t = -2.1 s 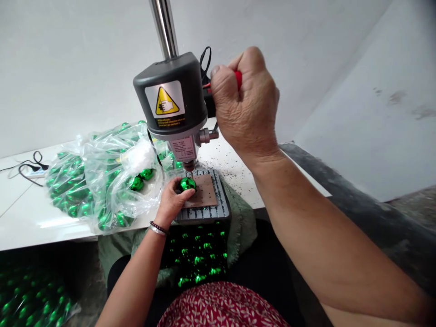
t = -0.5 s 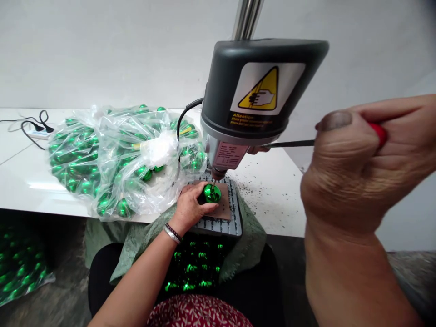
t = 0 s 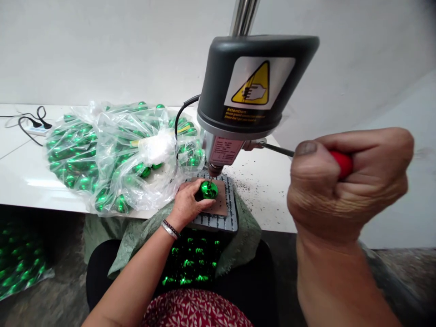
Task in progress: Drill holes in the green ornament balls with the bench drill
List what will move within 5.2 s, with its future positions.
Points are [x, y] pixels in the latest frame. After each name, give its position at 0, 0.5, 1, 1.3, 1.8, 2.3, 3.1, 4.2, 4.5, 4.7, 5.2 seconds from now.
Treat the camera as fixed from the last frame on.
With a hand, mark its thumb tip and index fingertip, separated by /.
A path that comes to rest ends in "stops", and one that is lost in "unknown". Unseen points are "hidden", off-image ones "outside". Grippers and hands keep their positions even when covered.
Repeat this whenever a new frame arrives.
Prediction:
drill feed lever with red knob: [340, 164] [307, 190] [284, 202] [347, 96] [352, 92] [352, 93] [348, 89] [332, 57] [335, 57] [337, 57] [355, 93]
shiny green ornament ball: [208, 190] [208, 190] [207, 190] [206, 191] [185, 256] hidden hidden hidden hidden hidden hidden
shiny green ornament ball: hidden hidden hidden hidden hidden [148, 170] [196, 191] [199, 187] [201, 186] [206, 188] [207, 189]
left hand: [212, 201]/[209, 183] [212, 200]/[208, 183] [212, 200]/[207, 183] [211, 202]/[208, 186] [166, 204]/[172, 193] [148, 177]/[147, 170] [201, 194]/[199, 186] [205, 191]/[202, 183] [207, 194]/[203, 179] [210, 198]/[208, 179] [211, 200]/[210, 182]
right hand: [308, 148]/[305, 159] [287, 175]/[286, 178] [268, 187]/[272, 188] [319, 90]/[313, 109] [325, 77]/[314, 105] [329, 72]/[309, 94] [313, 74]/[331, 94] [320, 32]/[324, 62] [323, 32]/[334, 62] [323, 33]/[336, 63] [325, 73]/[342, 97]

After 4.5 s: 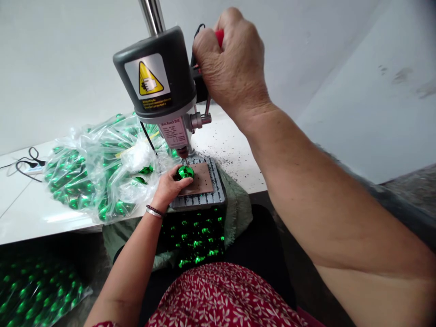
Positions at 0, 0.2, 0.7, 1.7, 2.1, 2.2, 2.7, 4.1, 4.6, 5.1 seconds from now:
drill feed lever with red knob: [219, 38] [220, 38] [229, 64] [233, 144] [236, 120] [225, 52] [227, 47] stops
left hand: [192, 178]/[187, 168] [195, 181]/[191, 166] [197, 183]/[193, 168] [198, 184]/[193, 168] [198, 183]/[193, 170] [196, 186]/[192, 173] [140, 181]/[148, 178] [187, 181]/[180, 169] [192, 182]/[186, 165] [191, 174]/[186, 165]
right hand: [203, 23]/[218, 43] [204, 23]/[219, 44] [207, 55]/[222, 69] [217, 135]/[222, 138] [212, 111]/[221, 117] [205, 59]/[217, 76] [209, 47]/[218, 67] [205, 47]/[217, 59] [205, 46]/[218, 57] [205, 46]/[220, 55]

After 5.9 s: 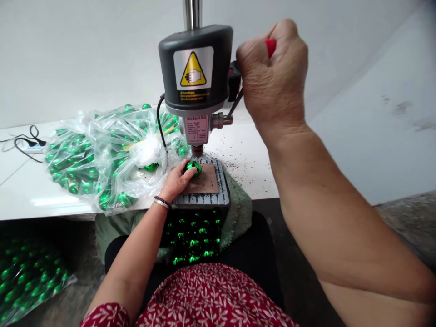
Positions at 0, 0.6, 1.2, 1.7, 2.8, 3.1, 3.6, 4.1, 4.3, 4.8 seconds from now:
drill feed lever with red knob: [270, 47] [270, 47] [272, 84] [264, 131] [270, 63] stops
shiny green ornament ball: [193, 169] [197, 173] [199, 173] [200, 173] [193, 200] hidden hidden hidden hidden hidden
shiny green ornament ball: hidden hidden hidden hidden hidden hidden [154, 165] [178, 183] [185, 183] [193, 182]
left hand: [194, 169]/[192, 161] [200, 178]/[198, 164] [203, 180]/[200, 167] [204, 181]/[199, 167] [194, 206]/[195, 185] [148, 174]/[155, 173] [157, 170]/[153, 166] [172, 184]/[178, 174] [183, 183]/[184, 173] [197, 189]/[197, 172]
right hand: [245, 42]/[264, 54] [245, 43]/[264, 55] [248, 81]/[259, 87] [244, 124]/[250, 126] [245, 58]/[252, 70] [245, 59]/[252, 71] [241, 52]/[251, 71] [244, 60]/[253, 70] [240, 61]/[255, 70] [241, 58]/[258, 68]

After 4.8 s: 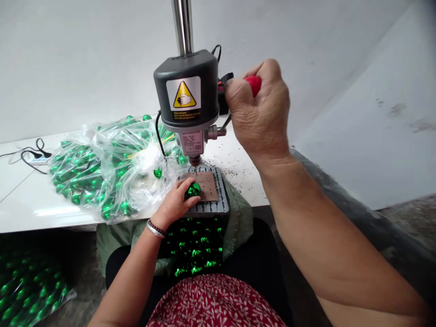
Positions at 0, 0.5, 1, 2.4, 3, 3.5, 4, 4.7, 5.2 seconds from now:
drill feed lever with red knob: [253, 85] [252, 86] [252, 85] [252, 143] [247, 165] [252, 85] stops
shiny green ornament ball: [193, 191] [187, 182] [194, 180] [198, 182] [198, 182] [196, 185] hidden hidden hidden
shiny green ornament ball: [158, 173] [158, 173] [158, 173] [158, 173] [158, 173] [158, 173] [158, 173] [149, 178] [186, 184]
left hand: [197, 198]/[196, 181] [193, 185]/[188, 175] [197, 187]/[194, 172] [203, 192]/[202, 177] [203, 192]/[200, 176] [201, 195]/[199, 179] [153, 180]/[159, 177] [156, 180]/[153, 170] [192, 188]/[185, 174]
right hand: [229, 82]/[244, 90] [228, 81]/[246, 90] [228, 82]/[245, 89] [238, 135]/[233, 141] [232, 157]/[231, 158] [233, 88]/[238, 99] [234, 81]/[237, 92] [233, 85]/[238, 90] [231, 83]/[241, 87]

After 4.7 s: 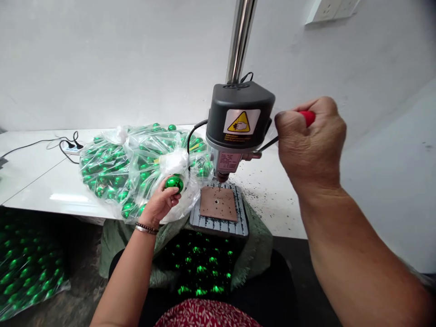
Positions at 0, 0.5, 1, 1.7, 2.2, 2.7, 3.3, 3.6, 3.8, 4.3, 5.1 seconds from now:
drill feed lever with red knob: [307, 118] [307, 117] [308, 117] [306, 116] [307, 116] [307, 117] [303, 166] [299, 177] [295, 183] [296, 179] [304, 119]
shiny green ornament ball: [174, 184] [208, 197] [215, 196] [217, 198] [214, 193] [219, 197] [219, 197] [219, 197] [219, 198] [219, 197] hidden
left hand: [181, 188]/[177, 178] [214, 203]/[207, 187] [219, 204]/[214, 187] [222, 205]/[217, 192] [219, 196]/[217, 187] [225, 204]/[221, 191] [224, 205]/[221, 190] [224, 205]/[219, 189] [224, 205]/[219, 190] [225, 205]/[221, 197] [176, 186]/[181, 185]
right hand: [282, 115]/[287, 121] [281, 114]/[292, 119] [281, 113]/[299, 119] [279, 113]/[299, 120] [281, 112]/[303, 120] [280, 112]/[301, 119] [284, 154]/[292, 159] [280, 165]/[286, 167] [277, 171]/[281, 174] [276, 163]/[281, 166] [279, 120]/[286, 119]

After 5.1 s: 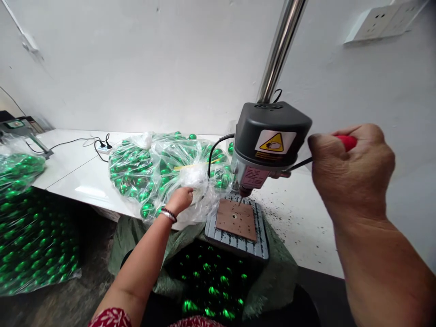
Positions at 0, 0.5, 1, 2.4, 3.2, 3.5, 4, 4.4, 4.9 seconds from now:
drill feed lever with red knob: [346, 143] [346, 144] [347, 143] [349, 141] [348, 140] [348, 140] [354, 154] [353, 179] [346, 195]
shiny green ornament ball: hidden hidden [180, 191] [227, 205] [234, 207] [234, 207] [236, 211] stops
open clear plastic bag of green balls: [180, 180] [191, 159] [180, 184] stops
left hand: [193, 193]/[198, 193] [189, 167]/[193, 150] [181, 194]/[179, 190] [231, 210]/[226, 198] [236, 217]/[234, 200] [239, 216]/[234, 200] [240, 221]/[238, 203] stops
right hand: [315, 141]/[324, 141] [316, 138]/[324, 140] [316, 135]/[324, 141] [317, 134]/[341, 140] [319, 133]/[340, 140] [318, 133]/[342, 140] [326, 142]/[342, 151] [328, 164]/[332, 175] [323, 181]/[327, 188]

